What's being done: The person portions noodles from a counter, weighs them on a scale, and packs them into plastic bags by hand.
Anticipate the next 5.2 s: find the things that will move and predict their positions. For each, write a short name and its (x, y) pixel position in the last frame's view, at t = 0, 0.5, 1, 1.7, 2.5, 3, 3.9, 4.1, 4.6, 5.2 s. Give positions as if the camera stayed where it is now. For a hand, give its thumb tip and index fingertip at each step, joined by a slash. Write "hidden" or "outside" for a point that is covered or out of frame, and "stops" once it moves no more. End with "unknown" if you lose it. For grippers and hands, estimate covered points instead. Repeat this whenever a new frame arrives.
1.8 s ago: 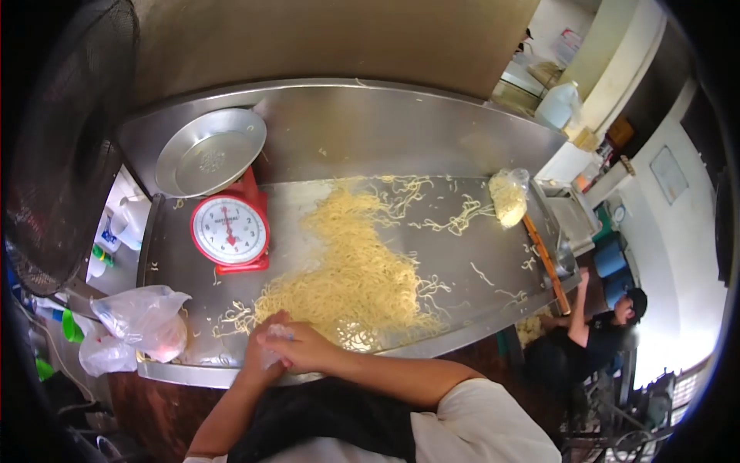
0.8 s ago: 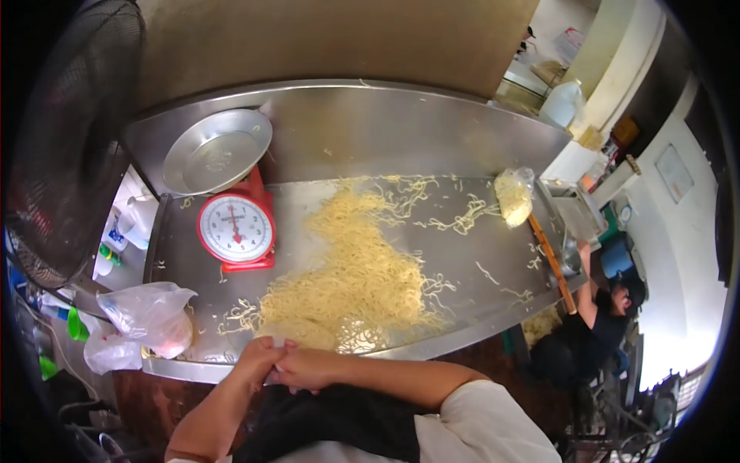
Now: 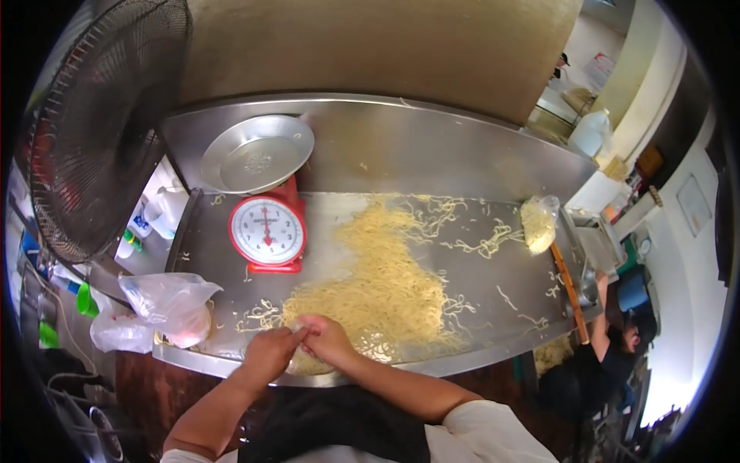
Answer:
knotted plastic bag of noodles: (305, 360) (297, 363) (294, 370) (326, 381) hidden hidden hidden hidden hidden hidden
left hand: (294, 346)/(305, 329) (286, 351)/(282, 343) (289, 349)/(288, 353) (304, 373)/(307, 388) unknown
right hand: (301, 337)/(297, 321) (293, 353)/(289, 332) (297, 355)/(293, 345) (321, 366)/(323, 367) outside outside (509, 261)/(508, 258) (540, 223)/(546, 223) (545, 204)/(543, 208) (570, 184)/(565, 189)

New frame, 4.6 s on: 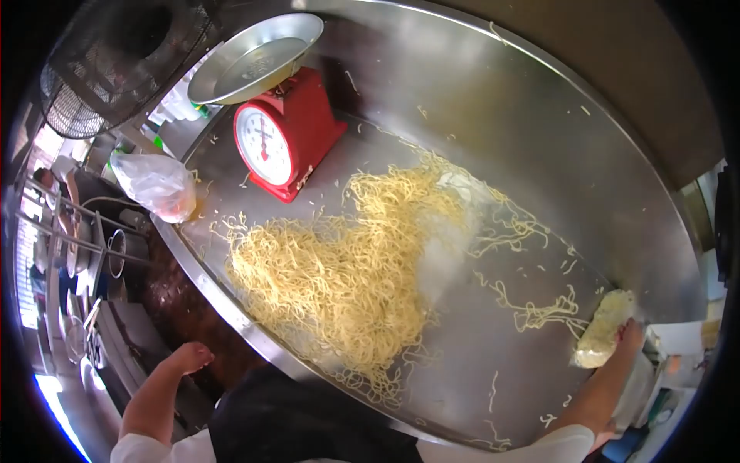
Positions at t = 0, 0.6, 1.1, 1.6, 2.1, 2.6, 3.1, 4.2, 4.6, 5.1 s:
open clear plastic bag of noodles: (605, 328) (591, 348) (210, 324) (195, 254) (172, 277) (121, 250) (105, 110) (171, 81) (153, 92) (188, 73)
left hand: (212, 359)/(209, 362) (235, 336)/(246, 340) (168, 301)/(184, 271) (170, 259)/(176, 263) (104, 235)/(110, 245) (64, 189)/(71, 195) unknown
right hand: (634, 311)/(629, 314) (672, 345)/(663, 345) (214, 270)/(211, 272) (179, 280)/(210, 245) (211, 282)/(218, 270) (133, 325)/(142, 323) unknown

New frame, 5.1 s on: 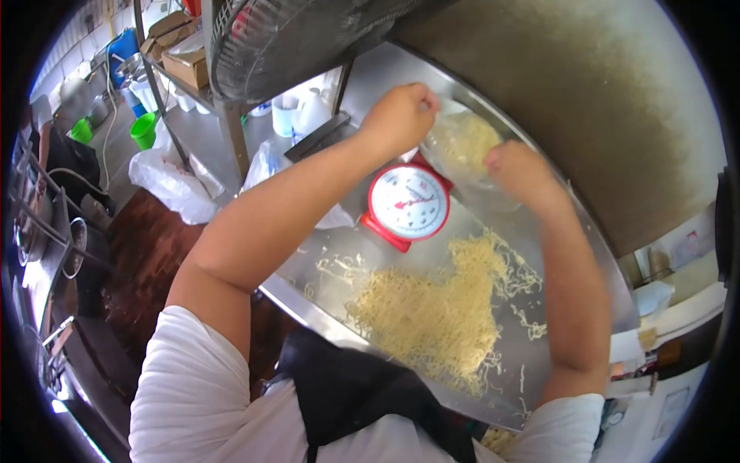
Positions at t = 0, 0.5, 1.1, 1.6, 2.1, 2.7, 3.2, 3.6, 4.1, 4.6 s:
open clear plastic bag of noodles: (467, 144) (482, 144) (477, 139) (487, 139) (503, 134) (497, 135) (498, 136) (496, 137) (498, 138) (492, 135)
handful of yellow noodles: hidden hidden hidden (498, 94) (507, 31) (552, 4) (525, 70) (521, 93) (513, 48) (530, 14)
left hand: (437, 111)/(430, 112) (470, 121)/(476, 115) (455, 122)/(449, 119) (489, 104)/(480, 101) (510, 27)/(516, 36) outside/(566, 3) (541, 59)/(540, 69) (529, 94)/(525, 97) (515, 39)/(521, 41) outside/(541, 3)
right hand: (493, 169)/(494, 165) (481, 139)/(485, 129) (496, 95)/(489, 88) (517, 87)/(513, 78) (506, 86)/(504, 83) (503, 98)/(497, 90) (541, 56)/(531, 56) (537, 78)/(527, 78) (504, 109)/(501, 103) (493, 116)/(488, 106)

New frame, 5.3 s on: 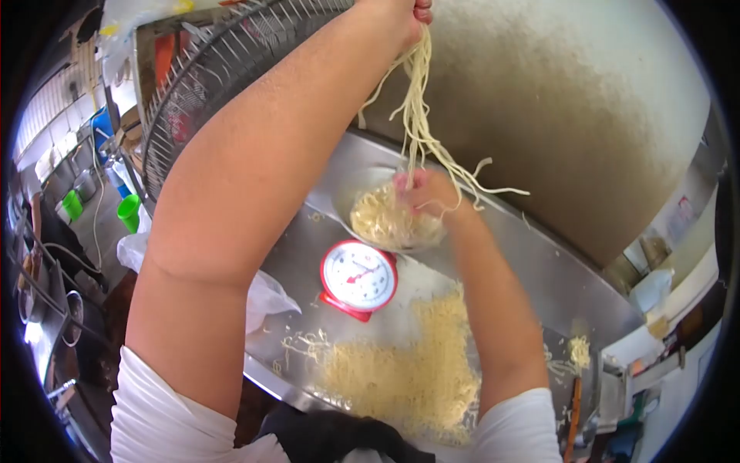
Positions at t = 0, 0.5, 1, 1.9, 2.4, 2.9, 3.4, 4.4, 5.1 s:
open clear plastic bag of noodles: (393, 215) (400, 213) (388, 222) (387, 221) (394, 241) (394, 241) (394, 241) (384, 222) (398, 219)
handful of yellow noodles: (416, 81) (444, 134) (452, 114) (401, 88) (309, 352) (293, 338) hidden hidden hidden
handful of yellow noodles: hidden hidden hidden hidden hidden hidden hidden (405, 165) (425, 137)
left hand: outside (439, 3)/(448, 17) outside (353, 12)/(386, 24) (305, 301)/(329, 337) (273, 285)/(302, 321) (367, 364)/(373, 349) (397, 180)/(396, 177) (413, 144)/(419, 149)
right hand: (399, 196)/(397, 187) (469, 227)/(464, 220) (409, 177)/(403, 184) (435, 248)/(434, 236) (354, 291)/(375, 258) (401, 335)/(400, 336) (434, 348)/(435, 341) (420, 146)/(417, 141) (437, 140)/(436, 136)

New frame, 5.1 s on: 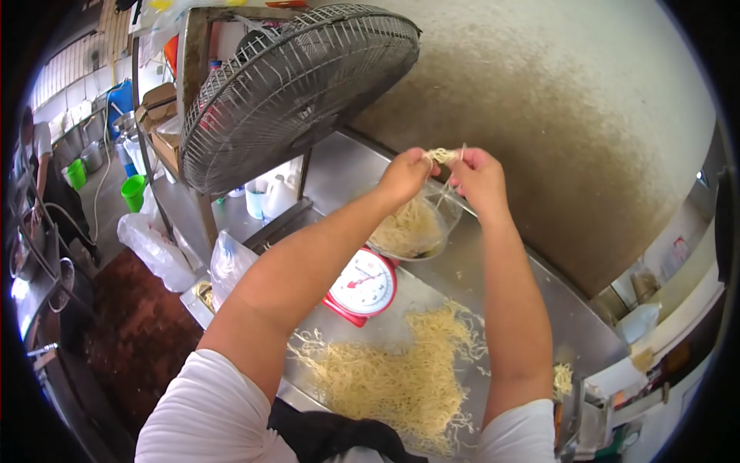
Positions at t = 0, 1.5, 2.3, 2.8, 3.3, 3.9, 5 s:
open clear plastic bag of noodles: (414, 225) (398, 225) (400, 226) (400, 227) (409, 224) (412, 230) (405, 227)
handful of yellow noodles: (442, 157) (436, 108) (403, 283) (388, 342) hidden hidden hidden
small clump of yellow noodles: hidden hidden hidden hidden hidden (428, 196) (466, 132)
left hand: (430, 163)/(434, 168) (430, 27)/(448, 41) unknown
right hand: (452, 161)/(451, 158) (417, 214)/(421, 218) unknown

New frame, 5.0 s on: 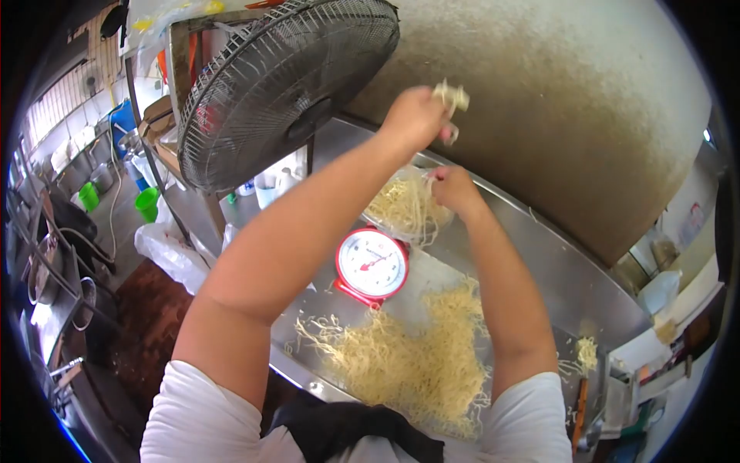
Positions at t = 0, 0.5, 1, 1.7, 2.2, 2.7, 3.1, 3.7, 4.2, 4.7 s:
open clear plastic bag of noodles: (407, 203) (414, 210) (405, 202) (408, 202) (405, 202) (399, 201) (406, 205) (401, 205) (405, 204) (452, 204)
small clump of yellow noodles: (451, 97) (424, 175) (389, 270) hidden hidden hidden hidden hidden hidden hidden
left hand: (443, 101)/(449, 111) (435, 185)/(418, 191) (391, 285)/(388, 284) (385, 309)/(378, 303) (393, 195)/(391, 194) (356, 173)/(361, 180) (367, 173)/(371, 176) (362, 201)/(351, 208) (369, 176)/(374, 172) (403, 75)/(415, 71)
right hand: (425, 183)/(426, 184) (429, 184)/(433, 182) (447, 189)/(445, 181) (442, 231)/(455, 233) (416, 217)/(420, 220) (394, 179)/(416, 197) (399, 210)/(403, 215) (419, 208)/(425, 174) (466, 204)/(463, 203) (549, 107)/(539, 106)

